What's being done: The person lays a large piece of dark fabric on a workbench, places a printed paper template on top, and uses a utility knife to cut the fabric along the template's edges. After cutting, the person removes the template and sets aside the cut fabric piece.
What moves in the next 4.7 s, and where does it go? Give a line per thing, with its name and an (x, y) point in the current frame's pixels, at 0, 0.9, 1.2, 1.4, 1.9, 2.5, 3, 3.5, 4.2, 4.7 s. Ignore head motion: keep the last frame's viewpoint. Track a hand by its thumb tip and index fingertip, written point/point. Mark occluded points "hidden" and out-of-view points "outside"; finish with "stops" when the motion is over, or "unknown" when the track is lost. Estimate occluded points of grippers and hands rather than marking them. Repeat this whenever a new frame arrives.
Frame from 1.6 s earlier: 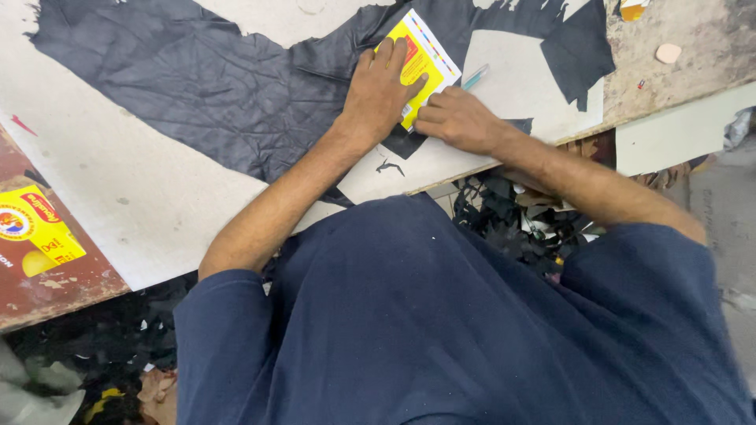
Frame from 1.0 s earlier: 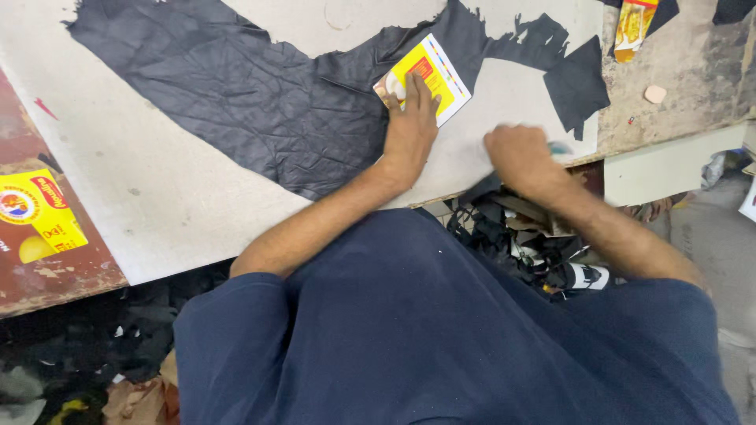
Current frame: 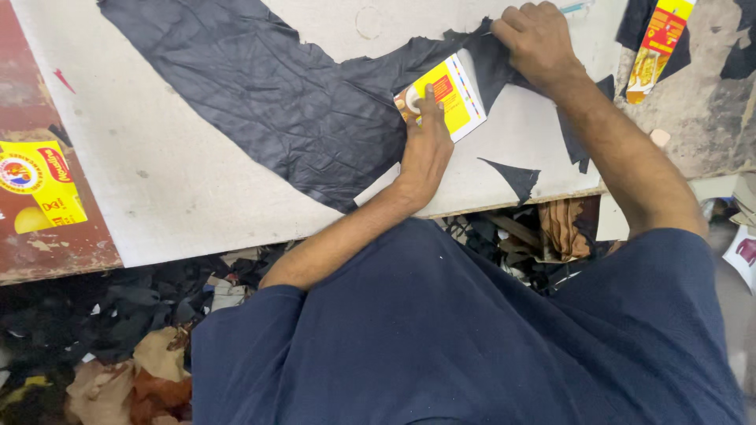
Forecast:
yellow and white rectangular paper template: (441, 99) (425, 106) (604, 108) (676, 89) (334, 138) (336, 149) (336, 139) (343, 146) (343, 142) (340, 129)
light blue utility knife: (565, 11) (461, 97) (584, 119) (672, 136) (372, 126) (387, 145) (408, 234) (413, 157) (479, 70) (412, 81)
large dark fabric sheet: (283, 100) (280, 99) (286, 111) (298, 114) (268, 130) stops
dark cut fabric panel: hidden (441, 146) (575, 125) (591, 103) stops
left hand: (429, 132)/(435, 99) (337, 99)/(298, 50) (330, 127)/(283, 74) (397, 197)/(393, 136) (358, 206)/(364, 186) (342, 198)/(307, 155) (337, 189)/(306, 149) (332, 158)/(343, 123) (337, 152)/(359, 121) (350, 157)/(359, 125)
right hand: (500, 44)/(497, 39) (456, 112)/(471, 98) (612, 116)/(630, 119) (660, 107)/(705, 104) (361, 133)/(357, 98) (379, 156)/(384, 128) (413, 239)/(407, 229) (378, 186)/(365, 184) (438, 112)/(429, 111) (447, 135)/(445, 132)

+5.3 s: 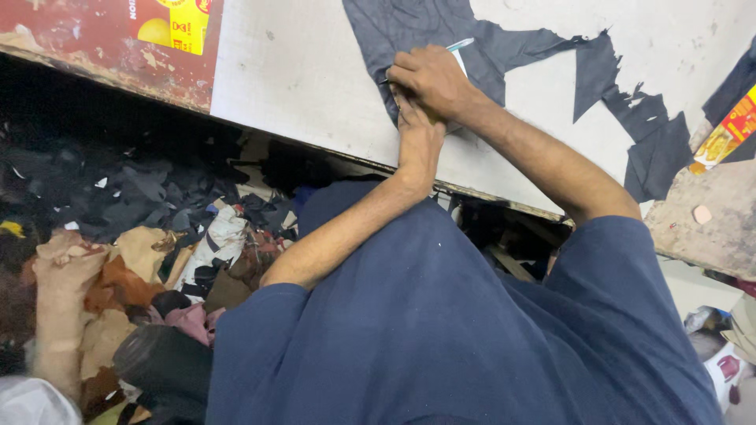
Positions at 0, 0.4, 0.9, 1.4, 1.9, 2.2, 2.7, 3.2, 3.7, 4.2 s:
yellow and white rectangular paper template: (449, 71) (436, 91) (427, 92) (435, 97) (441, 93) (441, 93) (441, 93) (430, 119) (431, 145) (526, 39)
light blue utility knife: (451, 48) (554, 25) (493, 128) (496, 136) (479, 143) (469, 147) (455, 153) (469, 103) (469, 111) (464, 111)
large dark fabric sheet: (408, 26) (408, 26) (408, 26) (408, 26) (408, 26) (408, 26) (408, 26) (408, 26) (411, 27) outside
left hand: (426, 134)/(420, 113) (423, 118)/(453, 92) (423, 109)/(446, 84) (416, 113)/(447, 81) (408, 85)/(442, 70) (429, 80)/(445, 57) (436, 129)/(444, 69) (428, 142)/(417, 93) (428, 152)/(417, 112) (515, 32)/(509, 24)
right hand: (401, 86)/(398, 78) (499, 43)/(493, 36) (468, 86)/(469, 76) (494, 144)/(498, 140) (396, 100)/(400, 85) (399, 105)/(395, 84) (456, 160)/(458, 150) (459, 109)/(473, 99) (459, 114)/(467, 102) (450, 108)/(458, 106)

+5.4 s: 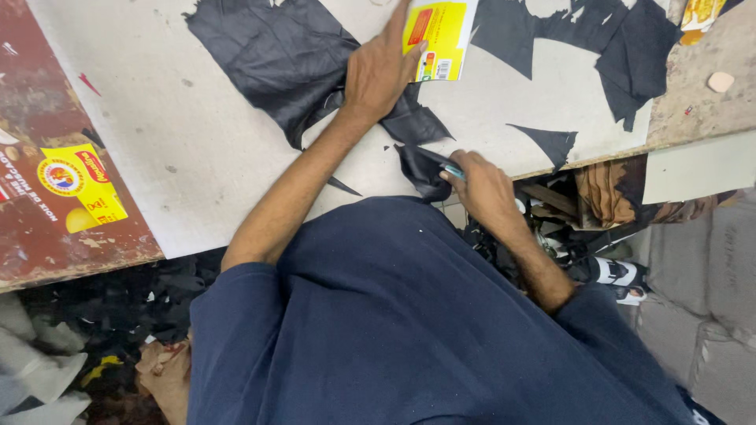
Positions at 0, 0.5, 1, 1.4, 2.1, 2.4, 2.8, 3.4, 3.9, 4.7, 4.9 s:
yellow and white rectangular paper template: (435, 35) (430, 43) (430, 43) (430, 43) (430, 43) (430, 43) (367, 22) (315, 120) (323, 125) (314, 106) (313, 107)
light blue utility knife: (451, 170) (411, 148) (409, 142) (447, 147) (660, 80) (502, 70) (443, 45) (352, 120) (391, 104) (462, 46) (374, 148)
large dark fabric sheet: (283, 59) (283, 59) (283, 59) (283, 59) (287, 64) (302, 78) (297, 101) (268, 65) (268, 65) (317, 25) (299, 9)
dark cut fabric panel: (425, 169) (416, 170) (416, 167) (429, 168) (651, 48) stops
left hand: (423, 49)/(402, 1) (403, 163)/(384, 152) (401, 149)/(386, 156) (411, 157)/(400, 157) (281, 120)/(226, 124) (289, 126)/(248, 115) (306, 176)/(267, 160) (309, 151)/(286, 124) (328, 180)/(297, 122) (329, 163)/(303, 104) (323, 160)/(300, 105)
right hand: (441, 171)/(449, 158) (422, 157)/(416, 143) (431, 148)/(418, 138) (443, 161)/(448, 140) (627, 94)/(660, 65) (487, 77)/(500, 40) (417, 55)/(412, 25) (366, 114)/(341, 104) (383, 123)/(380, 81) (459, 68)/(468, 46) (386, 145)/(361, 132)

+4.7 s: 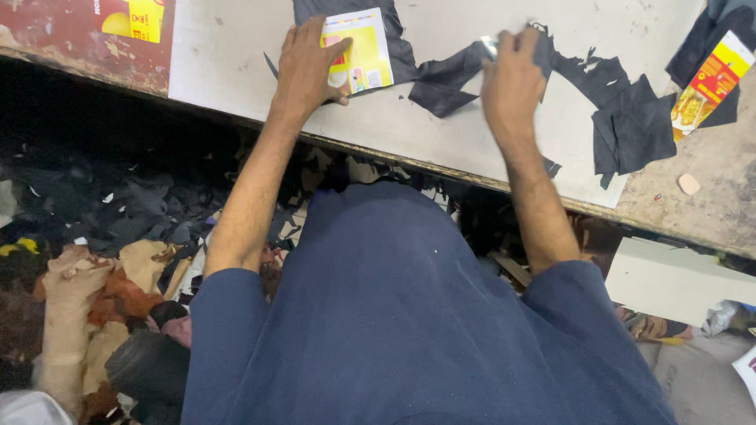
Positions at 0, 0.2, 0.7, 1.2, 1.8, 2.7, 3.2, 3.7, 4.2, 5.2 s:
yellow and white rectangular paper template: (354, 52) (353, 54) (348, 54) (345, 53) (348, 50) (358, 56) (360, 59) (366, 63) (361, 59) (368, 56)
light blue utility knife: (490, 48) (388, 99) (386, 101) (386, 101) (419, 168) (388, 20) (412, 136) (328, 18) outside (317, 40)
large dark fabric sheet: (384, 24) (375, 9) stops
left hand: (343, 105)/(347, 40) (340, 101)/(344, 41) (319, 88)/(322, 48) (330, 81)/(332, 42) (358, 98)/(370, 52) (359, 72)/(378, 45) (357, 76)/(381, 44) (369, 80)/(363, 63) (358, 84)/(378, 51) (331, 30)/(360, 28)
right hand: (482, 67)/(495, 50) (398, 104)/(383, 77) (393, 106)/(378, 84) (389, 106)/(377, 85) (428, 173)/(421, 156) (385, 31)/(385, 10) (409, 143)/(410, 123) (327, 21)/(316, 11) (395, 13)/(383, 3) (319, 50)/(318, 32)

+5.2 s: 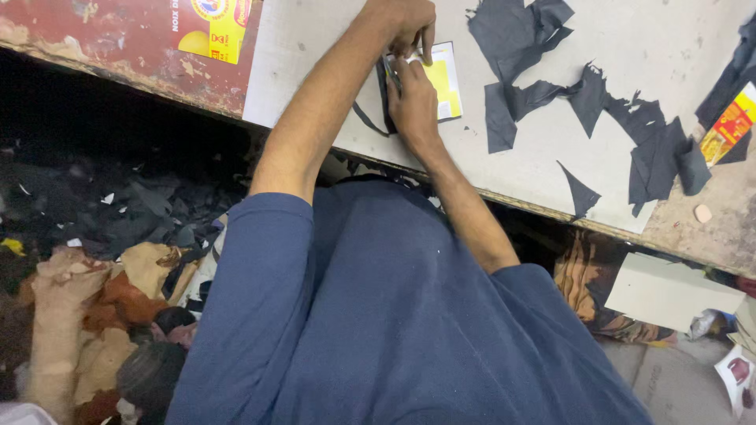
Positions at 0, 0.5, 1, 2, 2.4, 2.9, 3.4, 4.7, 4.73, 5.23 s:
yellow and white rectangular paper template: (430, 85) (425, 91) (422, 87) (327, 27) stops
light blue utility knife: (391, 71) (409, 164) (420, 152) (561, 71) stops
dark cut fabric panel: hidden hidden hidden (555, 165) (671, 163) (647, 164) (654, 164) (595, 41) (596, 31) hidden
small folded dark fabric piece: (693, 168) (693, 168) (693, 168) (693, 168) (675, 163) (729, 172) hidden hidden hidden hidden
left hand: (397, 58)/(424, 58) (395, 62)/(428, 61) (414, 128)/(439, 54) (552, 167)/(549, 160) (660, 165)/(658, 154) (649, 145)/(651, 132) (662, 143)/(662, 124) (587, 29)/(593, 4) (586, 16)/outside unknown
right hand: (391, 80)/(395, 64) (407, 164)/(405, 149) (422, 158)/(424, 147) (600, 170)/(615, 151) (671, 177)/(691, 167) (702, 180)/(718, 168) (655, 194)/(669, 185) (593, 139)/(599, 132) (589, 139)/(596, 131) (579, 141)/(585, 130)

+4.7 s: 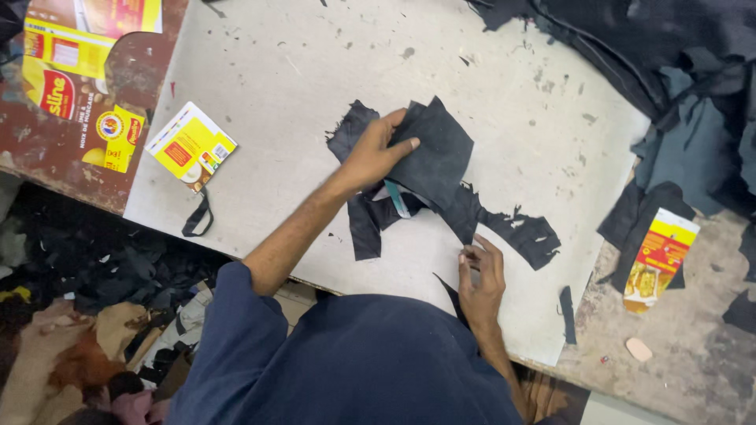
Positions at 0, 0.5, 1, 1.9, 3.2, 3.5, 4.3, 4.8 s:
yellow and white rectangular paper template: (191, 146) (191, 146) (191, 146) (191, 146) (208, 147) (119, 74) (346, 329) outside
light blue utility knife: (397, 198) (397, 198) (397, 198) (386, 192) (518, 165) stops
large dark fabric sheet: (354, 139) (354, 139) (354, 139) (366, 167) (277, 252) hidden hidden hidden
curved yellow and red printed templates: (71, 50) (71, 50) (71, 50) (71, 50) (71, 50) (65, 56) (339, 331) outside
right hand: (462, 255)/(467, 247) (460, 255)/(464, 245) (522, 276)/(530, 266) (396, 198)/(395, 184) (294, 292)/(298, 279) (348, 367)/(358, 360) (335, 408)/(366, 404) outside

